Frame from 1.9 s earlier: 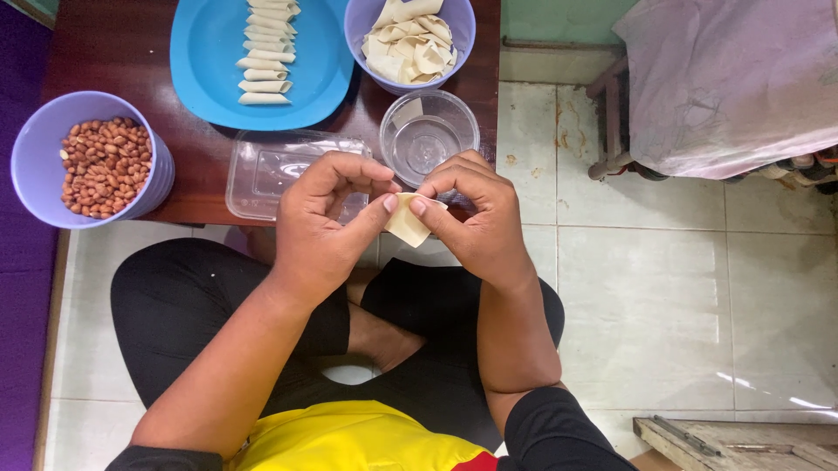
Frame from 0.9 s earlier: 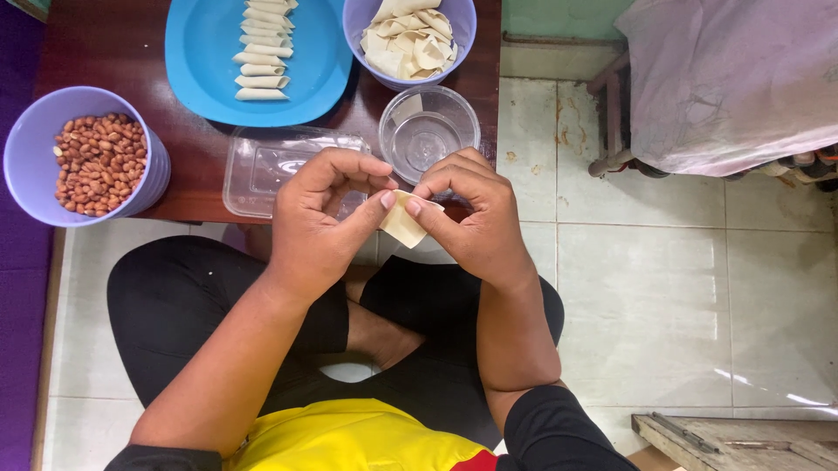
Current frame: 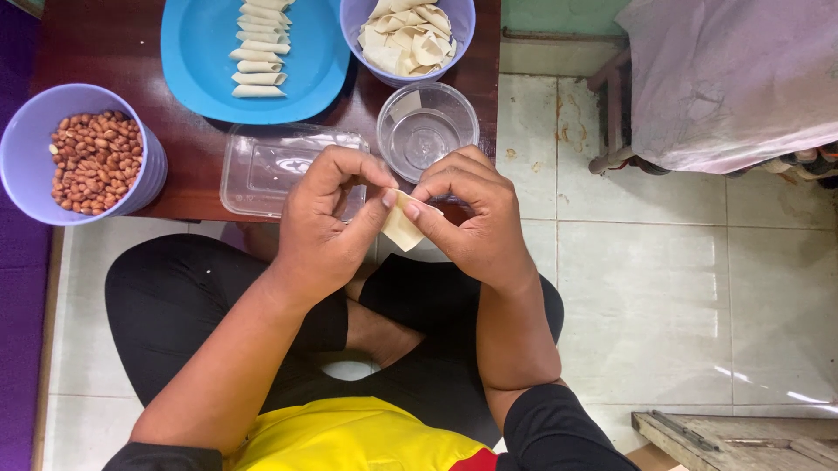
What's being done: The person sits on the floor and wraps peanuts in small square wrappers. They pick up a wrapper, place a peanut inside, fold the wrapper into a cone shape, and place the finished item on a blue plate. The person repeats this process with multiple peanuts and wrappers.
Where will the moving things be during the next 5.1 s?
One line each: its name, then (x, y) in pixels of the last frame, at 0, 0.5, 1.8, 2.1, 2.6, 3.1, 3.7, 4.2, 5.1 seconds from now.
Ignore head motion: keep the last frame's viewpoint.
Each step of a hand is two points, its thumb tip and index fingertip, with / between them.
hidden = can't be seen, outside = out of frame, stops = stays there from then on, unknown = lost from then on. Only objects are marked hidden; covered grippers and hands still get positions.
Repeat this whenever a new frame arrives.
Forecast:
small square dough wrapper: (403, 222) (401, 222) (403, 223) (403, 226) (425, 236) (441, 244) (444, 249) (440, 259) (424, 237)
left hand: (390, 190)/(386, 180) (391, 193)/(378, 201) (396, 195)/(377, 195) (397, 202)/(367, 214) (419, 229)/(390, 236) (432, 243)/(424, 228) (438, 255)/(434, 249) (430, 264)/(429, 244) (408, 223)/(410, 217)
right hand: (401, 203)/(412, 208) (400, 204)/(411, 208) (401, 202)/(412, 207) (402, 207)/(412, 209) (425, 224)/(429, 217) (445, 231)/(449, 226) (446, 252)/(449, 240) (443, 256)/(458, 245) (434, 222)/(440, 223)

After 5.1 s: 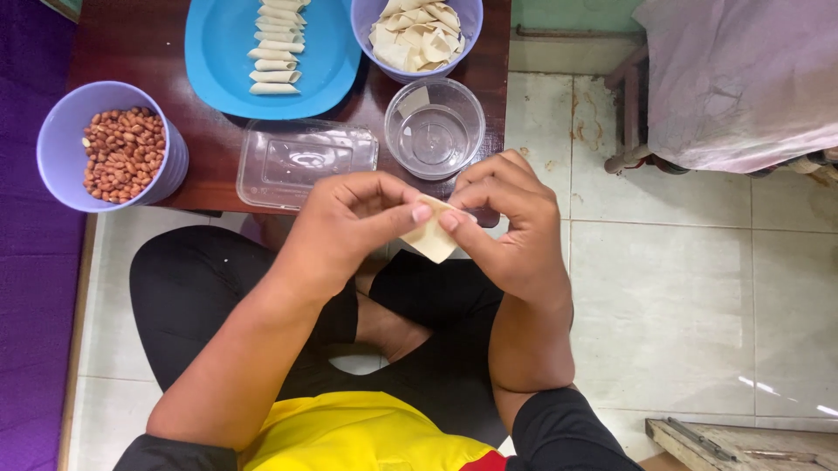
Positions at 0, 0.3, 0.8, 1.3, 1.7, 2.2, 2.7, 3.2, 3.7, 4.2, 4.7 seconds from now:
small square dough wrapper: (433, 232) (397, 213) (336, 190) (316, 175) (308, 166) (313, 154) (309, 156) (302, 168) (307, 184) stops
left hand: (418, 217)/(420, 211) (388, 193)/(386, 180) (317, 186)/(315, 167) (307, 194)/(307, 151) (305, 181)/(308, 144) (319, 177)/(303, 136) (301, 164)/(299, 140) (294, 177)/(291, 154) (317, 207)/(293, 151) (311, 211)/(292, 154) (310, 209)/(288, 153)
right hand: (444, 216)/(450, 218) (396, 222)/(412, 182) (347, 205)/(354, 181) (314, 197)/(313, 157) (324, 172)/(312, 159) (323, 168)/(319, 146) (321, 170)/(322, 143) (311, 187)/(308, 157) (322, 202)/(320, 180) (328, 203)/(326, 182) (331, 203)/(328, 187)

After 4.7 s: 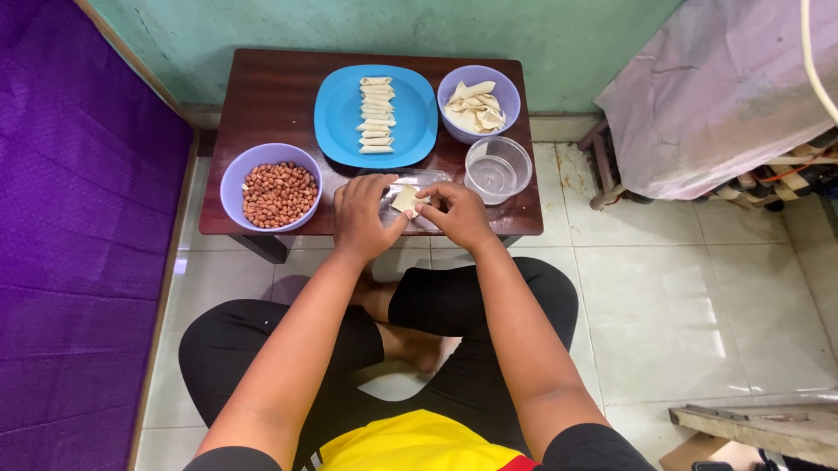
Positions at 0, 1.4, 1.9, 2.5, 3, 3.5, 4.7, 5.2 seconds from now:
small square dough wrapper: (409, 201) (417, 198) (411, 201) (416, 200) (417, 198) (416, 188) stops
purple bowl of peanuts: (272, 188) (272, 188) (272, 188) (272, 188) (272, 188) (272, 188) (307, 180) (306, 176)
left hand: (409, 217)/(397, 178) (416, 209)/(402, 168) (411, 219)/(401, 176) (413, 220)/(406, 176) (413, 221)/(407, 181) (383, 240)/(389, 215) (311, 223)/(304, 166) (331, 232)/(322, 182)
right hand: (422, 213)/(420, 202) (433, 204)/(431, 193) (424, 206)/(424, 197) (432, 202)/(431, 195) (431, 203)/(430, 195) (416, 197)/(412, 180) (324, 213)/(321, 170) (339, 213)/(335, 177)

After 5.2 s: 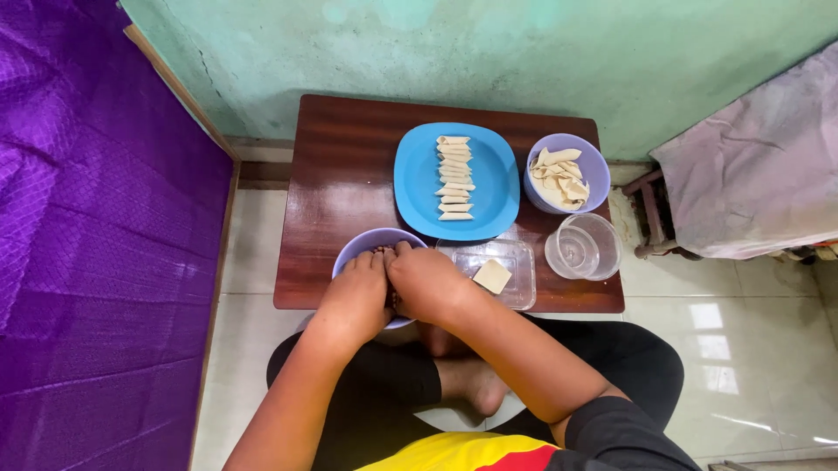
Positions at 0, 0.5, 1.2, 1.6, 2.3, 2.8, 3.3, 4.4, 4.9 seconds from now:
left hand: (387, 313)/(378, 258) (385, 295)/(376, 263) (365, 295)/(378, 267) (366, 307)/(378, 300) (370, 298)/(377, 294) (373, 297)/(383, 293) (382, 302)/(380, 283) (398, 288)/(379, 258) (405, 290)/(394, 274)
right hand: (403, 299)/(398, 258) (396, 282)/(393, 262) (403, 285)/(394, 263) (403, 300)/(389, 270) (400, 296)/(377, 263) (400, 289)/(384, 266) (401, 289)/(386, 271) (404, 289)/(398, 262) (397, 289)/(396, 282)

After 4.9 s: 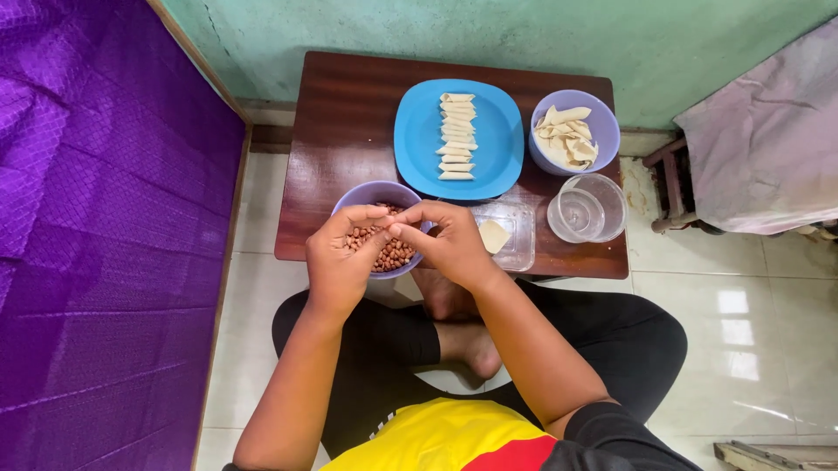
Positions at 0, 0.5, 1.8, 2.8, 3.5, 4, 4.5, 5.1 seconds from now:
left hand: (399, 233)/(388, 216) (373, 248)/(375, 233) (381, 233)/(385, 222) (380, 235)/(379, 227) (374, 238)/(370, 231) (369, 249)/(366, 243) (370, 251)/(367, 243) (357, 240)/(352, 233)
right hand: (392, 233)/(391, 226) (403, 226)/(402, 216) (398, 227)/(397, 218) (406, 222)/(406, 217) (396, 232)/(402, 224) (396, 248)/(390, 237) (390, 239)/(388, 234) (388, 232)/(385, 225)

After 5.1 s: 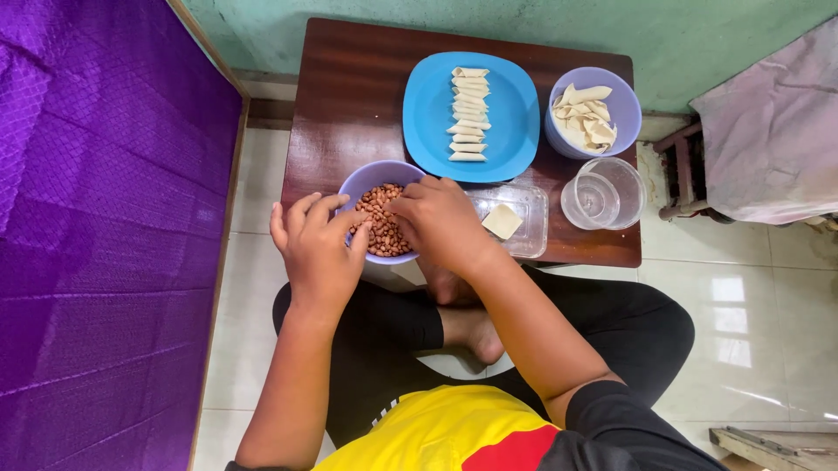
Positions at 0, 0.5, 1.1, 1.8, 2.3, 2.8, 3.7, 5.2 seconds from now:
left hand: (365, 227)/(361, 220) (368, 224)/(363, 217) (368, 224)/(363, 220) (370, 224)/(363, 220) (369, 225)/(362, 221) (371, 227)/(365, 222) (377, 226)/(371, 225) (384, 231)/(380, 227)
right hand: (398, 220)/(396, 212) (389, 211)/(386, 199) (391, 207)/(387, 195) (391, 208)/(385, 202) (387, 209)/(378, 198) (391, 210)/(385, 195) (407, 216)/(411, 207) (410, 217)/(402, 217)

